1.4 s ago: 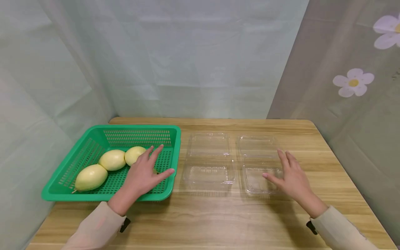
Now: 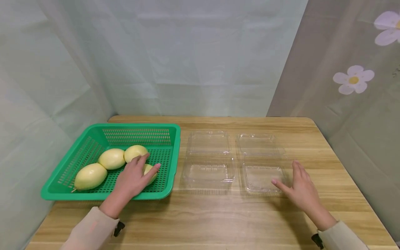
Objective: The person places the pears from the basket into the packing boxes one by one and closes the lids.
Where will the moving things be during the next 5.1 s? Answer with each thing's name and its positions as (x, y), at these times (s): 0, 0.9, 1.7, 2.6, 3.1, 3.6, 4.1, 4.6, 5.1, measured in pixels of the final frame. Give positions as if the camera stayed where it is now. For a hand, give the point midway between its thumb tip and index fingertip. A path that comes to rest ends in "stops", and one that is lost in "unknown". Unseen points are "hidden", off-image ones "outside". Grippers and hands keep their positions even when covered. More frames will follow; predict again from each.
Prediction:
yellow pear: (147, 174) (147, 174) (146, 173) (146, 173) (146, 173) (145, 170) (143, 167) (145, 160) (147, 151)
left hand: (146, 159) (145, 170) (139, 177) (139, 176) (139, 177) (138, 173) (136, 168) (137, 160) (140, 151)
right hand: (278, 170) (277, 176) (278, 180) stops

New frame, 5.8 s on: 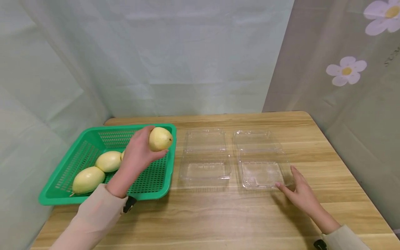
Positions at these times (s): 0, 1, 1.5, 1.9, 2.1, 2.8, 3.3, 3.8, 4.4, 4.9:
yellow pear: (159, 140) (180, 130) (193, 127) (204, 129) (211, 131) (235, 139) (243, 146) (249, 154) (253, 161) (256, 165)
left hand: (153, 140) (173, 131) (186, 129) (198, 131) (205, 133) (230, 141) (238, 148) (243, 156) (247, 164) (250, 167)

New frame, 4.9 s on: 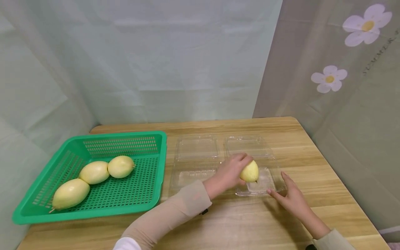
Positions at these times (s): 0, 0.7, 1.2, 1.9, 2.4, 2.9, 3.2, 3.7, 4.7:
yellow pear: (249, 171) (250, 176) (249, 179) (249, 180) (248, 178) (248, 177) stops
left hand: (243, 173) (244, 177) (242, 179) (242, 180) (243, 179) (243, 178) (243, 177) (241, 174) (238, 162)

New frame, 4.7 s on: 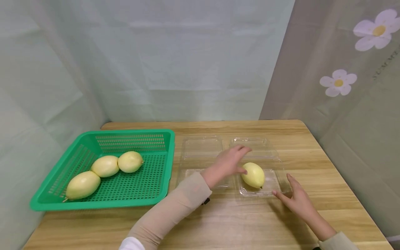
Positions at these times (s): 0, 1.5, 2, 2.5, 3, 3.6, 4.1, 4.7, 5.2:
left hand: (243, 162) (217, 137) (203, 128) (190, 125) (178, 122) (167, 124) (157, 127) (147, 131) (141, 138)

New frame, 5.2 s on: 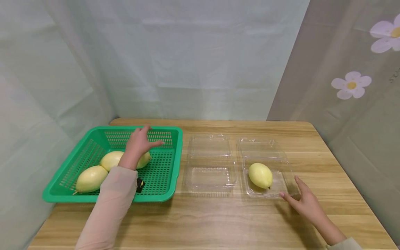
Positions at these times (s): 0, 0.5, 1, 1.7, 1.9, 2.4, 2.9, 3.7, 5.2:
left hand: (149, 135) (145, 141) (142, 144) (139, 150) (139, 151) (137, 156) (136, 158) (133, 159) (133, 154)

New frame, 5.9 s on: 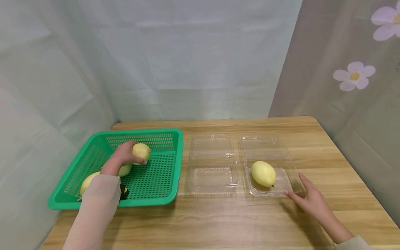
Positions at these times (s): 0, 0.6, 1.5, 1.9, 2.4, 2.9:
yellow pear: (140, 153) (139, 149) (142, 139) (148, 136) (156, 132) hidden
left hand: (134, 154) (134, 149) (136, 140) (142, 137) (150, 133) unknown

